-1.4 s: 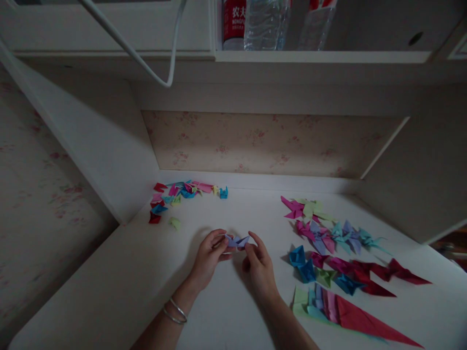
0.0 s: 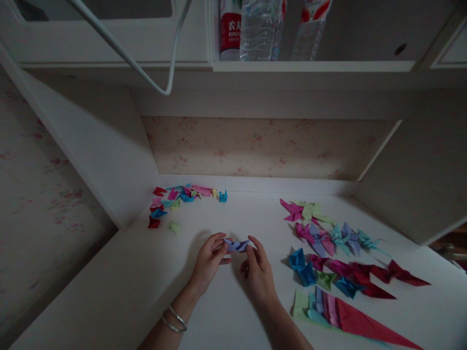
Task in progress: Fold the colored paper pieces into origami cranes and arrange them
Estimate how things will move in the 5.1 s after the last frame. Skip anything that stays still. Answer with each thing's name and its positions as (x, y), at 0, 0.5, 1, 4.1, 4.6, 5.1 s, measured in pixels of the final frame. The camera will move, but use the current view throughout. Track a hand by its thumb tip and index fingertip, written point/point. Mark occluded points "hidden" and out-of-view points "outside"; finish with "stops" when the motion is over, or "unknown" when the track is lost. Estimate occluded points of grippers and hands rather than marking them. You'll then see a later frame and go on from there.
purple origami boat: (237, 246) (238, 252) (249, 263) (397, 292) stops
light green origami boat: (174, 227) (174, 227) (174, 227) (194, 225) (220, 258) (227, 259)
left hand: (227, 242)/(226, 236) (228, 244)/(230, 242) (239, 255)/(241, 254) (194, 229)/(192, 221) (219, 254)/(218, 250) (227, 251)/(227, 252)
right hand: (250, 247)/(248, 239) (251, 248)/(247, 246) (261, 267)/(257, 257) unknown

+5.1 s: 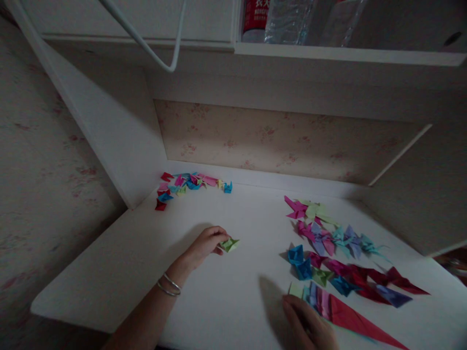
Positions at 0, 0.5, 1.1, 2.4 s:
light green origami boat: (230, 245) (235, 251) (248, 251) (250, 246)
left hand: (229, 238)/(229, 239) (237, 238)/(236, 247) (241, 246)/(244, 244) (239, 243)/(239, 243)
right hand: (289, 310)/(283, 302) (243, 259)/(242, 249) (260, 254)/(257, 249) (271, 261)/(271, 252)

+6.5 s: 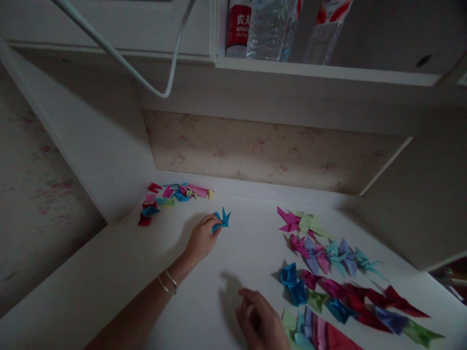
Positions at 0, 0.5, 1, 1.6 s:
blue origami crane: (222, 221) (228, 242) (240, 249) (235, 244)
left hand: (219, 227)/(223, 224) (224, 252)/(232, 246) (227, 246)/(227, 251) (225, 244)/(226, 243)
right hand: (237, 297)/(235, 283) (232, 252)/(227, 246) (246, 247)/(245, 245) (239, 252)/(239, 248)

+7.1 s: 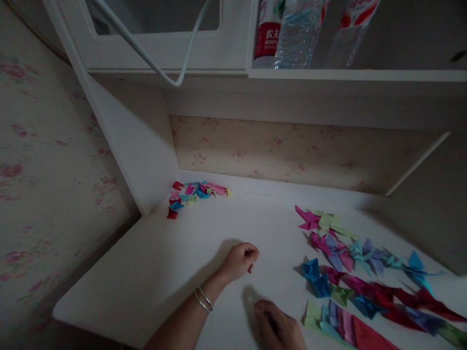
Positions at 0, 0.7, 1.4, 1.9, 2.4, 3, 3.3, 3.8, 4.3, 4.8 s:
red origami boat: (172, 214) (173, 214) (254, 250) (262, 251) (262, 248) (263, 253) stops
left hand: (255, 254)/(257, 256) (177, 218)/(174, 217) (249, 249)/(250, 251) (256, 258)/(257, 257) (254, 246)/(256, 251) stops

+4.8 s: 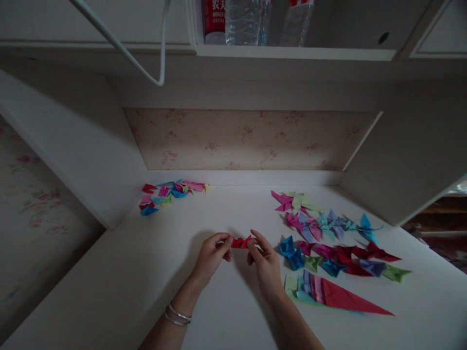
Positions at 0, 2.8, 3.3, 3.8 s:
red origami boat: (241, 243) (408, 259) (404, 258) (404, 258)
left hand: (233, 238)/(234, 240) (240, 247)/(240, 252) (238, 248)/(239, 253) (218, 238)/(221, 243)
right hand: (250, 242)/(251, 232) (430, 237)/(423, 250) unknown

